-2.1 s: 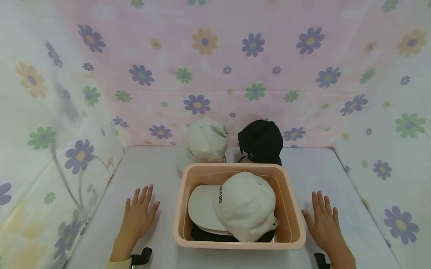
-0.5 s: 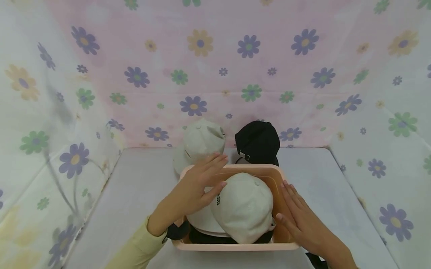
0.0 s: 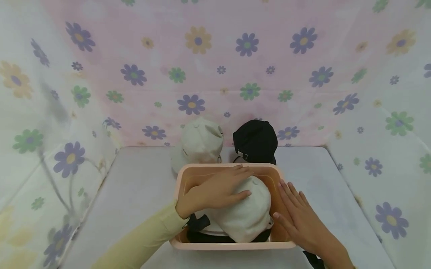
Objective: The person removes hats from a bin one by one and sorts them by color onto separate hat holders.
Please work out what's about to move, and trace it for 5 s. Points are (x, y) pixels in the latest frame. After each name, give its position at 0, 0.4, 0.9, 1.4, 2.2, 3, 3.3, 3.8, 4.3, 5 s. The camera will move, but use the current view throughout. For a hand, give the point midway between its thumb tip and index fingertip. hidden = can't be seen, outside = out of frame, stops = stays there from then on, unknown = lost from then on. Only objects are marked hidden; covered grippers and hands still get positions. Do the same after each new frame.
white baseball cap with black lettering: (235, 209) (235, 209) (234, 208) (235, 209) (235, 208) (235, 206) (235, 204) (234, 192) (204, 142) (200, 137)
left hand: (247, 182) (254, 186) (253, 186) (253, 188) (256, 189) (247, 182) (242, 177) (229, 159) (185, 105) (192, 110)

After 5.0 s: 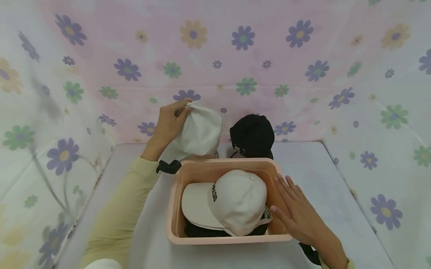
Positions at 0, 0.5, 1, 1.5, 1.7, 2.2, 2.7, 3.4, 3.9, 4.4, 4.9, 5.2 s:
white baseball cap with black lettering: (196, 133) (199, 139) (199, 140) (198, 139) (198, 139) (195, 138) (195, 138) (193, 138) (191, 138) (188, 133) (190, 131) (189, 128)
left hand: (188, 105) (202, 115) (203, 120) (200, 118) (198, 117) (175, 115) (160, 136) (153, 146) (159, 146) (153, 136) (156, 133) (155, 133)
right hand: (268, 192) (269, 193) (269, 192) (269, 192) (269, 192) (268, 193) (244, 175) (220, 128) (211, 127) (213, 125) (214, 129) (215, 118)

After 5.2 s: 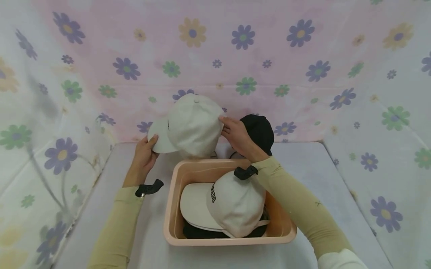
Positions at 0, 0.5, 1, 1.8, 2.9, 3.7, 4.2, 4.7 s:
white baseball cap with black lettering: (188, 128) (191, 132) (191, 137) stops
left hand: (154, 132) (156, 138) (158, 145) (161, 146) (162, 150) (149, 156) (146, 139) (177, 133)
right hand: (214, 118) (210, 121) (207, 130) (210, 133) (207, 138) (217, 136) (235, 139) (257, 155)

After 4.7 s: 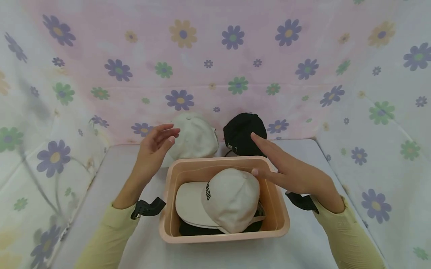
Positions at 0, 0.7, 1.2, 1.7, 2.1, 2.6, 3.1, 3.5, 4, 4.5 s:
left hand: (170, 133) (215, 151) (236, 168) (243, 179) (242, 183) (240, 184) (238, 178) (235, 171) (233, 169) (242, 181)
right hand: (248, 152) (255, 184) (257, 191) stops

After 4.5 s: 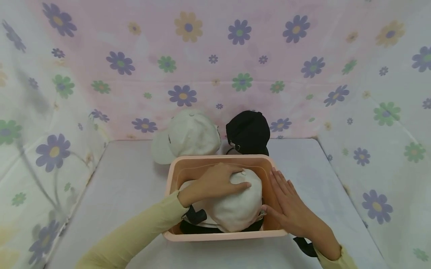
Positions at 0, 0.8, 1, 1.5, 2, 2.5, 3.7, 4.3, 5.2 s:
white baseball cap with black lettering: (226, 201) (226, 200) (227, 198) (227, 195) (220, 185) (198, 151) (193, 130) (195, 134) (191, 134)
left hand: (246, 180) (240, 175) (238, 172) (233, 168) (222, 152) (188, 116) (187, 99) (189, 114) (182, 114)

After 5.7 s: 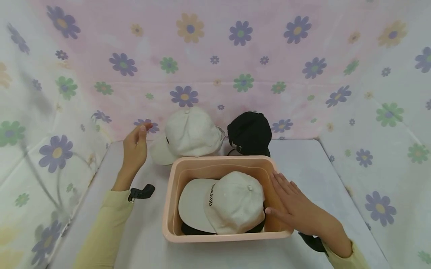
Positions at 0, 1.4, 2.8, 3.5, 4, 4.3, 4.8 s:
left hand: (145, 126) (148, 148) (153, 141) (155, 149) (153, 148) (153, 147) (153, 151)
right hand: (262, 191) (206, 129) (205, 122) (204, 130) (202, 133) (202, 130) (204, 130)

